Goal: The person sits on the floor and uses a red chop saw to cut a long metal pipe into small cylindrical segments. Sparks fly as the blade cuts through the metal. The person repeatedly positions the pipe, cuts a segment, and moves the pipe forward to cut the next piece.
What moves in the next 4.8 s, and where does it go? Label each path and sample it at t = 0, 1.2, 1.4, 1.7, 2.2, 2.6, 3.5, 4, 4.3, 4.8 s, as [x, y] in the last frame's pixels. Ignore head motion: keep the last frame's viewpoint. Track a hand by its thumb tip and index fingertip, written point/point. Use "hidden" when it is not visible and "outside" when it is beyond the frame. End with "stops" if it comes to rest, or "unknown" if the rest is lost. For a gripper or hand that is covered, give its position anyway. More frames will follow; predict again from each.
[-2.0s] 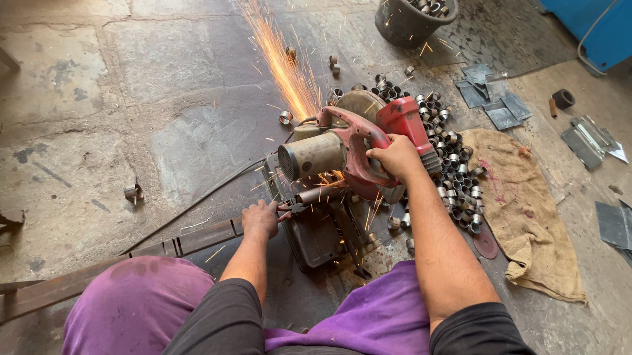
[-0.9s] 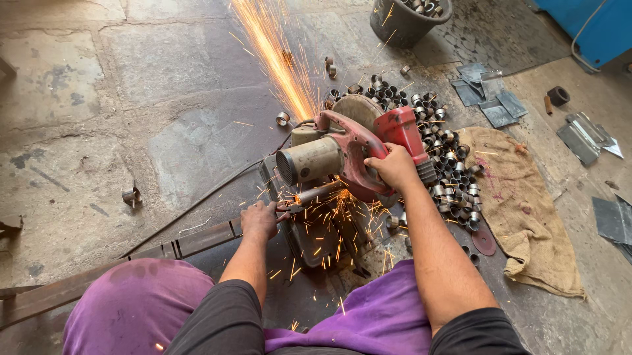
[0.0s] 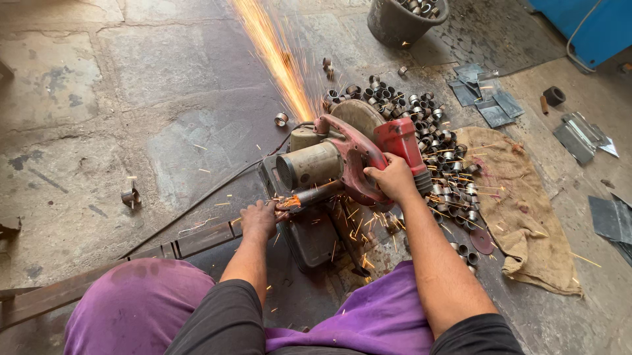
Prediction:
red chop saw: [354, 160] [353, 163] [353, 162] [353, 163] [354, 163] [358, 152] [348, 121] stops
metal pipe: [318, 193] [317, 191] [317, 191] [316, 191] [316, 191] [322, 187] stops
red-handled pliers: [283, 209] [284, 206] [284, 206] [284, 206] [285, 206] [288, 204] [284, 205] [291, 198] [290, 201] [295, 201]
left hand: [275, 221]/[273, 207] [272, 219]/[272, 204] [273, 216]/[271, 204] [278, 215]/[272, 204] [281, 213]/[273, 203] [272, 216]/[272, 203] [270, 222]/[272, 217] [277, 210]/[279, 204] [283, 211]/[284, 204] [294, 209]/[285, 199]
right hand: [366, 171]/[372, 160] [366, 178]/[373, 168] [366, 179]/[373, 168] [366, 179]/[372, 169] [369, 181]/[374, 172] [365, 158]/[371, 150] [360, 117]/[361, 116] [360, 120]/[362, 119] stops

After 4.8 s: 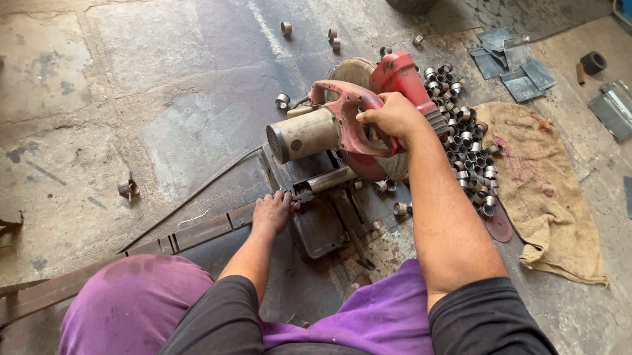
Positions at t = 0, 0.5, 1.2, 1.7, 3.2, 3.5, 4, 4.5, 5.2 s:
red chop saw: [349, 120] [351, 127] [354, 133] [355, 134] [355, 142] [354, 145] [354, 150] [353, 156] [355, 158]
right hand: [359, 120]/[362, 118] [364, 129]/[368, 125] [365, 137]/[372, 133] [367, 139]/[374, 132] [367, 151]/[375, 142] [367, 154]/[376, 143] [367, 162]/[376, 149] [368, 169]/[377, 156] [367, 173]/[375, 159]

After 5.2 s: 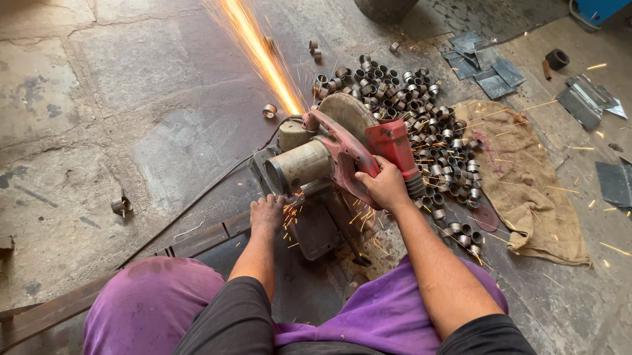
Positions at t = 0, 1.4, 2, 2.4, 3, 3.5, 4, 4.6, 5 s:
red chop saw: [344, 161] [335, 112] [337, 122] [340, 131] [340, 134] [343, 138] [344, 143] [345, 150] [345, 155]
metal pipe: [313, 188] [325, 178] [325, 177] [322, 178] [318, 181] stops
red-handled pliers: [289, 202] [299, 196] [301, 195] [299, 196] stops
left hand: [280, 211]/[280, 200] [296, 205]/[288, 192] [301, 202]/[289, 195] [301, 202]/[289, 196] [299, 202]/[290, 196] [298, 203]/[290, 196] [301, 203]/[290, 197] [295, 205]/[290, 197] [290, 206]/[289, 197]
right hand: [357, 175]/[364, 161] [342, 106]/[347, 104] [348, 118]/[352, 117] [351, 133]/[357, 129] [351, 135]/[358, 130] [354, 140]/[360, 134] [354, 147]/[361, 138] [355, 157]/[361, 148] [357, 164]/[363, 152]

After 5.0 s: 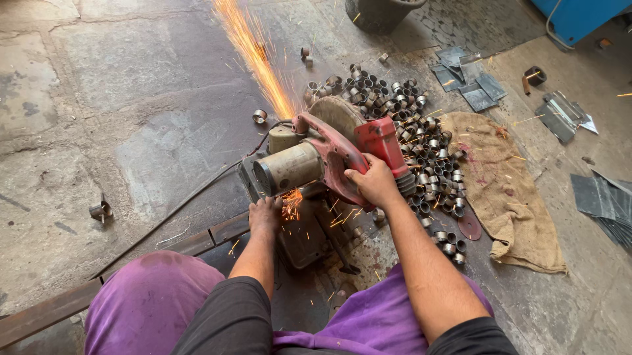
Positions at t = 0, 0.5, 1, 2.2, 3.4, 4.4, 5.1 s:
red chop saw: [335, 163] [336, 167] [336, 170] [330, 120] [324, 131] [330, 142] [332, 144]
metal pipe: [308, 191] [309, 193] [310, 194] [316, 178] stops
red-handled pliers: [285, 205] [285, 206] [286, 206] [292, 196] [297, 197] stops
left hand: [278, 213]/[278, 204] [279, 211]/[278, 206] [282, 213]/[279, 206] [292, 201]/[281, 195] stops
right hand: [347, 172]/[353, 161] [347, 180]/[353, 166] [349, 184]/[354, 170] [336, 111]/[339, 109] [336, 128]/[340, 126] [340, 143]/[349, 140] [342, 146]/[350, 141]

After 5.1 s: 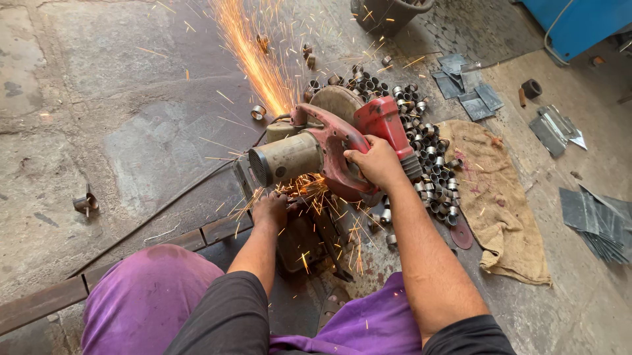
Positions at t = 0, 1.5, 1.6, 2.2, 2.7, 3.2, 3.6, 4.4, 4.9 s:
red chop saw: [335, 151] [335, 164] [335, 165] [335, 169] [334, 171] [334, 172] [334, 172] [322, 118] [320, 116]
left hand: [292, 207]/[283, 202] [279, 208]/[279, 204] [280, 206]/[279, 204] [280, 210]/[277, 204] [289, 207]/[277, 207] [283, 217]/[283, 209] [286, 211]/[284, 204] [284, 206]/[283, 197] [278, 208]/[284, 199]
right hand: [346, 154]/[353, 149] [346, 176]/[352, 164] [347, 176]/[353, 165] [345, 184]/[352, 171] [346, 188]/[351, 175] [347, 191]/[352, 177] [349, 191]/[354, 176] [334, 108]/[336, 107] [331, 103]/[333, 102]

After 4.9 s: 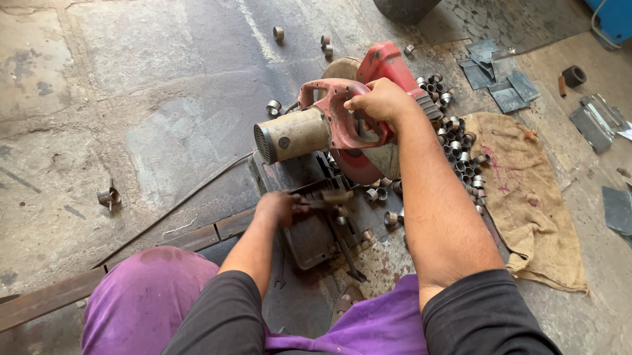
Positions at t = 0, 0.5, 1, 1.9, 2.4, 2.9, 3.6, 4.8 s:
red chop saw: [340, 121] [339, 126] [342, 141] [347, 152] [348, 155] [350, 156] [349, 160] [347, 168]
left hand: [294, 214]/[301, 204] [316, 202]/[307, 198] [318, 204]/[307, 201] [318, 208]/[306, 204] [319, 206]/[307, 203] [319, 206]/[307, 202] [306, 206]/[305, 201] [304, 207]/[302, 206]
right hand: [351, 108]/[353, 107] [351, 115]/[357, 113] [356, 136]/[361, 134] [360, 156]/[368, 152] [361, 159]/[368, 152] [363, 164]/[369, 155] [364, 170]/[370, 160] [361, 181]/[368, 166]

